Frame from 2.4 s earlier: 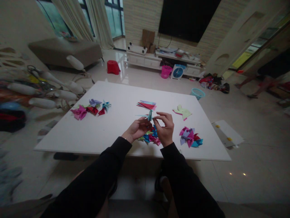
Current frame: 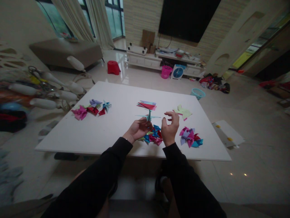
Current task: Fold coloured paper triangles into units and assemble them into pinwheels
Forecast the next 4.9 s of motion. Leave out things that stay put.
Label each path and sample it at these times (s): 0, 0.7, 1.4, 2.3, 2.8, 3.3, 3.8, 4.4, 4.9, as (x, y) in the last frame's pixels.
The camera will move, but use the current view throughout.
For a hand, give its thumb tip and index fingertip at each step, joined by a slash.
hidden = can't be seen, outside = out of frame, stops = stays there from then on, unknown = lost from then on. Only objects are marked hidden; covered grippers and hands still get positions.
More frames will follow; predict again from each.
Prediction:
right hand: (166, 119)/(164, 115) (162, 120)/(160, 121) (163, 120)/(161, 120) (163, 121)/(161, 119) (165, 121)/(163, 119) (163, 120)/(161, 121) (164, 118)/(162, 119) (164, 120)/(162, 118) (163, 121)/(160, 118)

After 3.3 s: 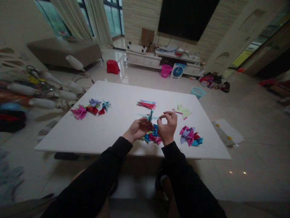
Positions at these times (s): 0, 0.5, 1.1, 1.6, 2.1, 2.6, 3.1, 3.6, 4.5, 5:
light blue folded paper piece: (150, 116) (151, 116) (150, 116) (150, 117) (152, 118) (152, 117) (153, 119) (151, 119) (178, 133) (178, 134)
right hand: (162, 119)/(160, 120) (164, 118)/(162, 118) (164, 119)/(161, 117) (162, 120)/(159, 117) (158, 116)/(158, 117) (156, 116)/(156, 116) (158, 117)/(156, 116) (156, 119)/(156, 120) (183, 133)/(182, 132) (164, 123)/(165, 116)

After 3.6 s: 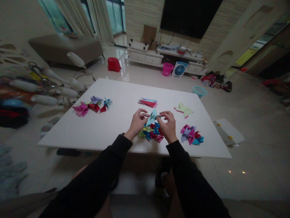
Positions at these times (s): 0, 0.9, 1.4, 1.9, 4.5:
light blue folded paper piece: (152, 117) (179, 132) stops
dark red folded paper piece: (103, 109) (103, 109) (103, 109) (103, 109) (93, 110)
left hand: (152, 119)/(147, 113) (146, 120)/(146, 114) (148, 114)/(149, 114) (136, 109)/(143, 104) (118, 107)/(118, 101)
right hand: (158, 117)/(158, 118) (184, 132)/(183, 131) (166, 121)/(167, 114) (137, 109)/(138, 101) (89, 118)/(91, 115)

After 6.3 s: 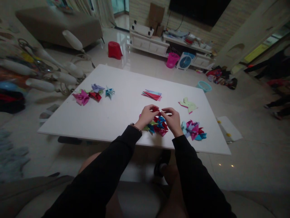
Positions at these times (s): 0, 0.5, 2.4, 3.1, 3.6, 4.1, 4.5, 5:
dark red folded paper piece: (157, 111) (152, 113) (144, 116) (144, 116) hidden hidden hidden hidden
magenta folded paper piece: (83, 97) (83, 97) (83, 97) (85, 100) (151, 115) (160, 113) (156, 110) (156, 112)
left hand: (159, 112)/(159, 110) (148, 107)/(148, 103) (92, 107)/(90, 103) (92, 103)/(91, 100) (150, 122)/(152, 117) (155, 112)/(157, 112) (156, 108)/(156, 107) (158, 114)/(158, 109)
right hand: (162, 112)/(162, 111) (156, 115)/(155, 115) (133, 135)/(132, 134) (141, 135)/(140, 135) (156, 115)/(155, 114) (163, 114)/(161, 115) (160, 109)/(159, 109) (160, 112)/(160, 112)

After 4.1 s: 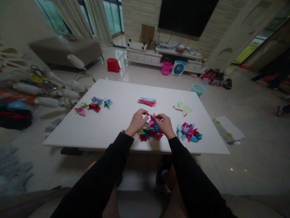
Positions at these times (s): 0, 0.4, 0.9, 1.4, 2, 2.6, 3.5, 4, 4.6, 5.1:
magenta folded paper piece: (153, 118) (148, 114) (147, 117) (150, 112) stops
left hand: (147, 117)/(149, 117) (148, 113)/(148, 112) (150, 119)/(149, 114) (152, 116)/(148, 110) (153, 116)/(153, 109) (150, 116)/(154, 111) (150, 115)/(152, 114) (151, 116)/(153, 115) (151, 114)/(153, 110) (151, 114)/(151, 112)
right hand: (155, 118)/(154, 120) (151, 114)/(151, 114) (151, 117)/(151, 116) (153, 114)/(153, 113) (155, 114)/(155, 113) (157, 116)/(154, 114) (155, 115)/(153, 113) (154, 116)/(153, 114) (154, 115)/(155, 113) (155, 113)/(155, 113)

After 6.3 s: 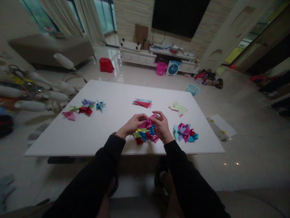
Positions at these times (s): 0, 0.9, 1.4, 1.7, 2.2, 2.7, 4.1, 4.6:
magenta folded paper piece: (149, 122) (147, 122) (146, 117) (146, 117) (162, 116) (176, 124) (174, 125) (174, 125)
left hand: (151, 123)/(148, 122) (150, 122)/(148, 121) (148, 117)/(148, 115) (149, 118)/(147, 116) (146, 117)/(145, 114) (143, 117)/(143, 115) (139, 123)/(140, 121) unknown
right hand: (150, 118)/(154, 112) (150, 118)/(152, 115) (152, 118)/(152, 116) (151, 116)/(151, 118) (166, 116)/(165, 117) (181, 123)/(180, 123) (131, 125)/(128, 115) (134, 125)/(131, 115)

